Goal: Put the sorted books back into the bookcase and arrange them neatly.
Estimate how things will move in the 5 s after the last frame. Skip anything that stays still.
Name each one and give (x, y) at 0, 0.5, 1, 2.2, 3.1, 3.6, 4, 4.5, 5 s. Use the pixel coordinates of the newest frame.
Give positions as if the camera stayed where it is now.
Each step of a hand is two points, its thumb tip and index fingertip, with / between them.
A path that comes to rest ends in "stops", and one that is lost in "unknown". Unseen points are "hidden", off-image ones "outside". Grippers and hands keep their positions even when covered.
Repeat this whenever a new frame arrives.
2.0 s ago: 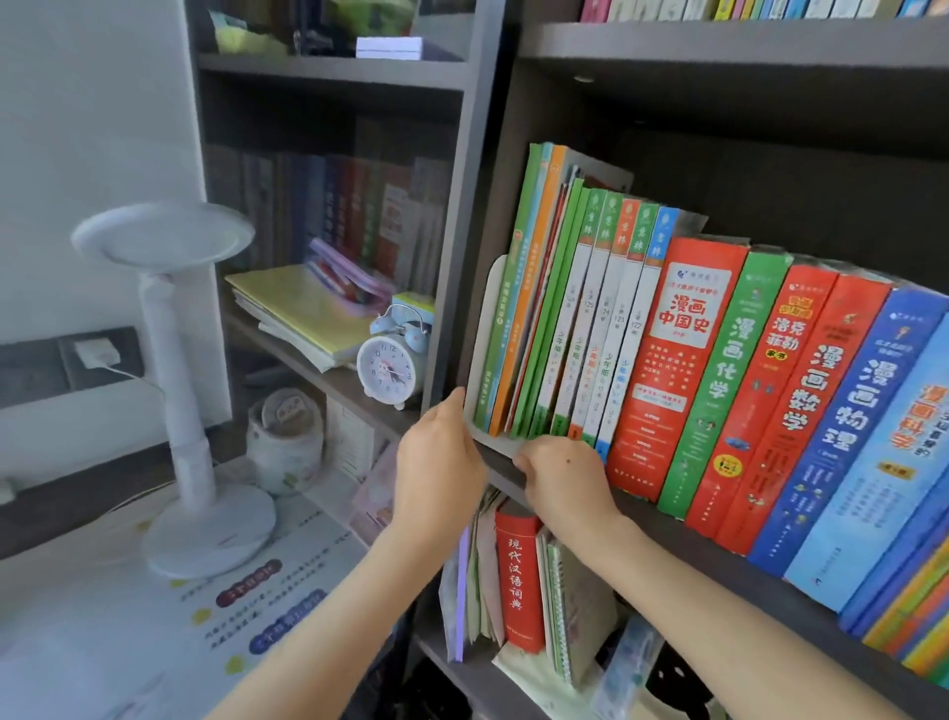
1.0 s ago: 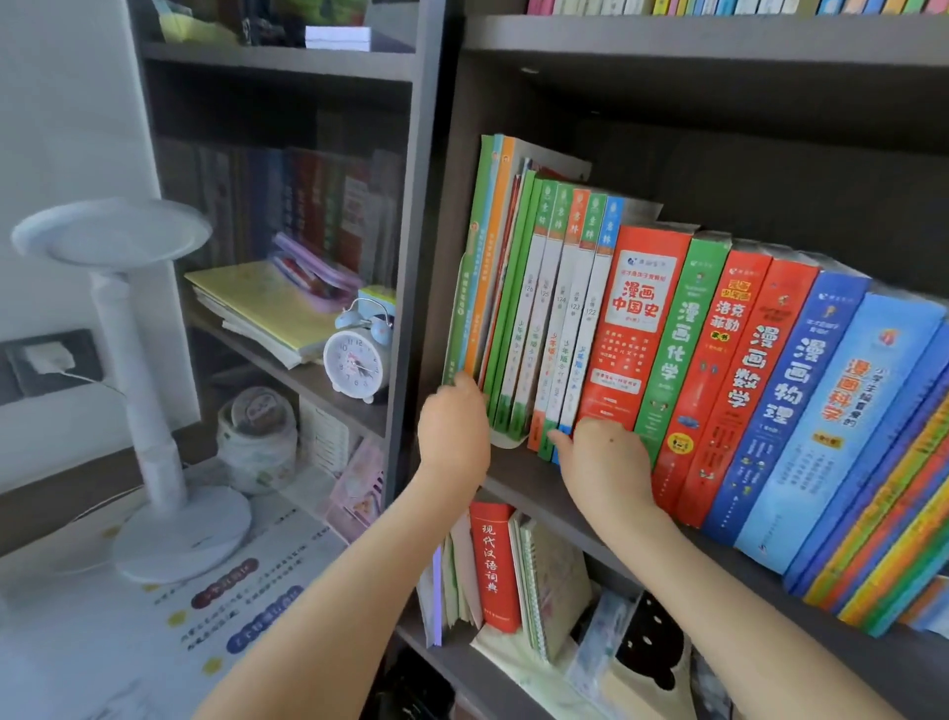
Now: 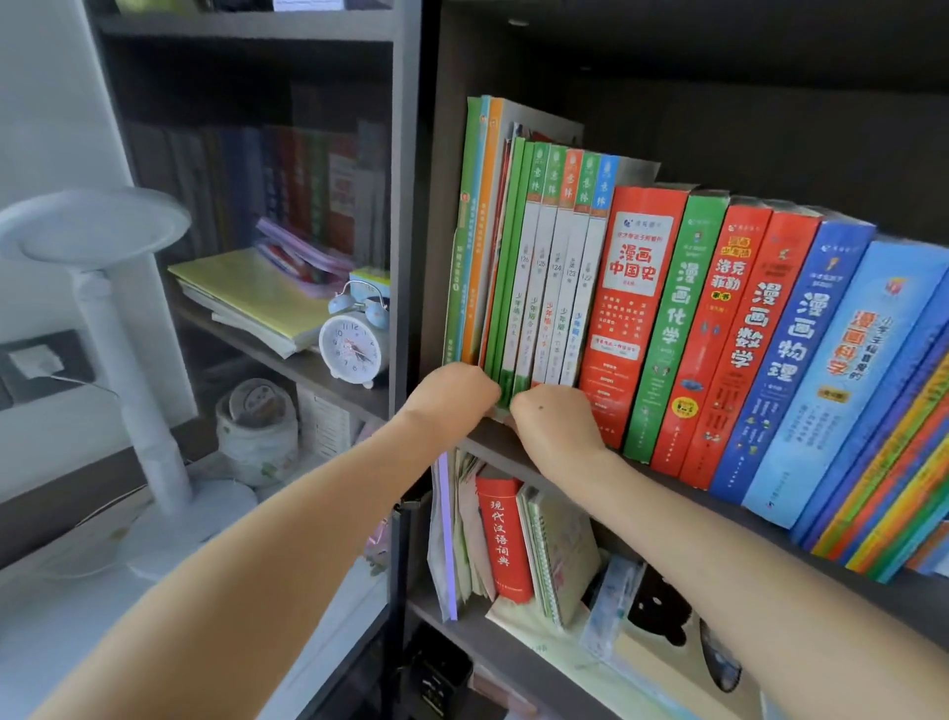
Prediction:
left hand: (473, 397)/(473, 400) (467, 403)/(481, 400) (729, 400)/(689, 415) outside outside unknown
right hand: (534, 403)/(524, 416) (517, 409)/(502, 416) (868, 482)/(862, 501) outside unknown

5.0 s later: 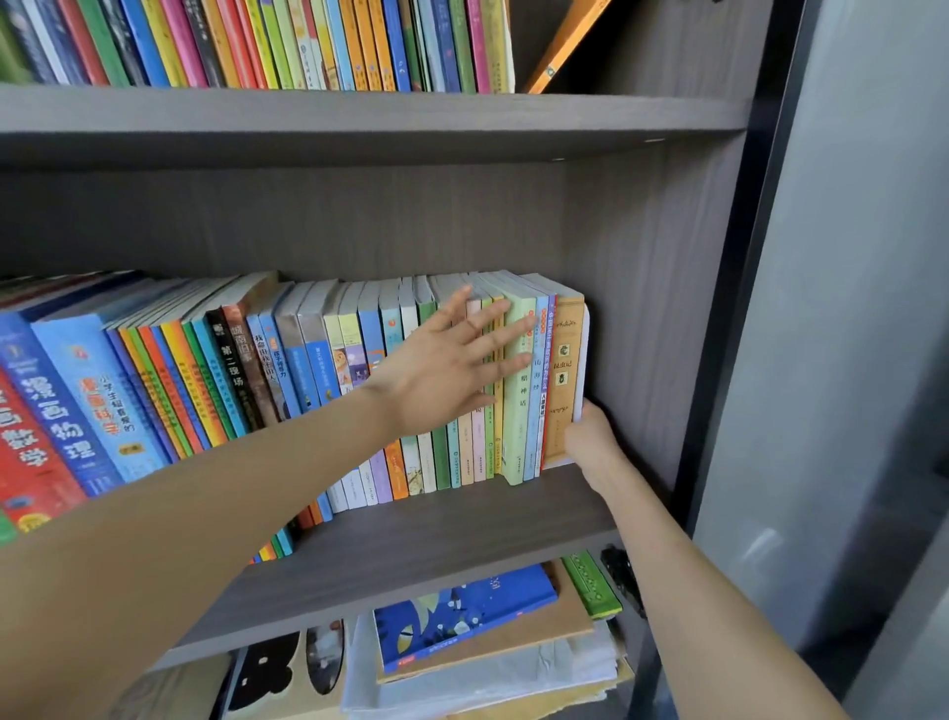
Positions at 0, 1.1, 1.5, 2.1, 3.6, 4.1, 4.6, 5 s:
left hand: (499, 387)/(532, 345) (444, 357)/(437, 290) (289, 455)/(129, 376) (276, 456)/(162, 370) unknown
right hand: (561, 421)/(530, 404) (537, 424)/(520, 401) (538, 443)/(533, 393) (543, 445)/(525, 397) unknown

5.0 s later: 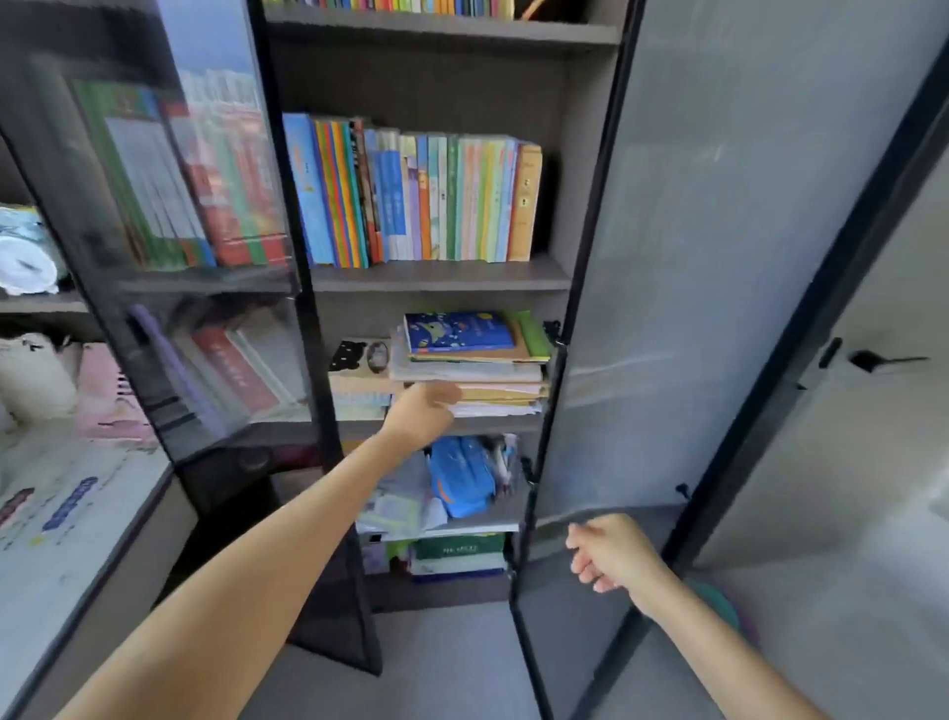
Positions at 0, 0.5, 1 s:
black-framed glass cabinet door: (215, 319) (215, 319) (226, 342)
black-framed glass cabinet door: (704, 319) (654, 344) (500, 323)
left hand: (440, 417)/(456, 397) (459, 464)/(478, 453) (301, 470)/(317, 451)
right hand: (575, 537)/(572, 555) (680, 540)/(692, 506) (431, 452)/(445, 465)

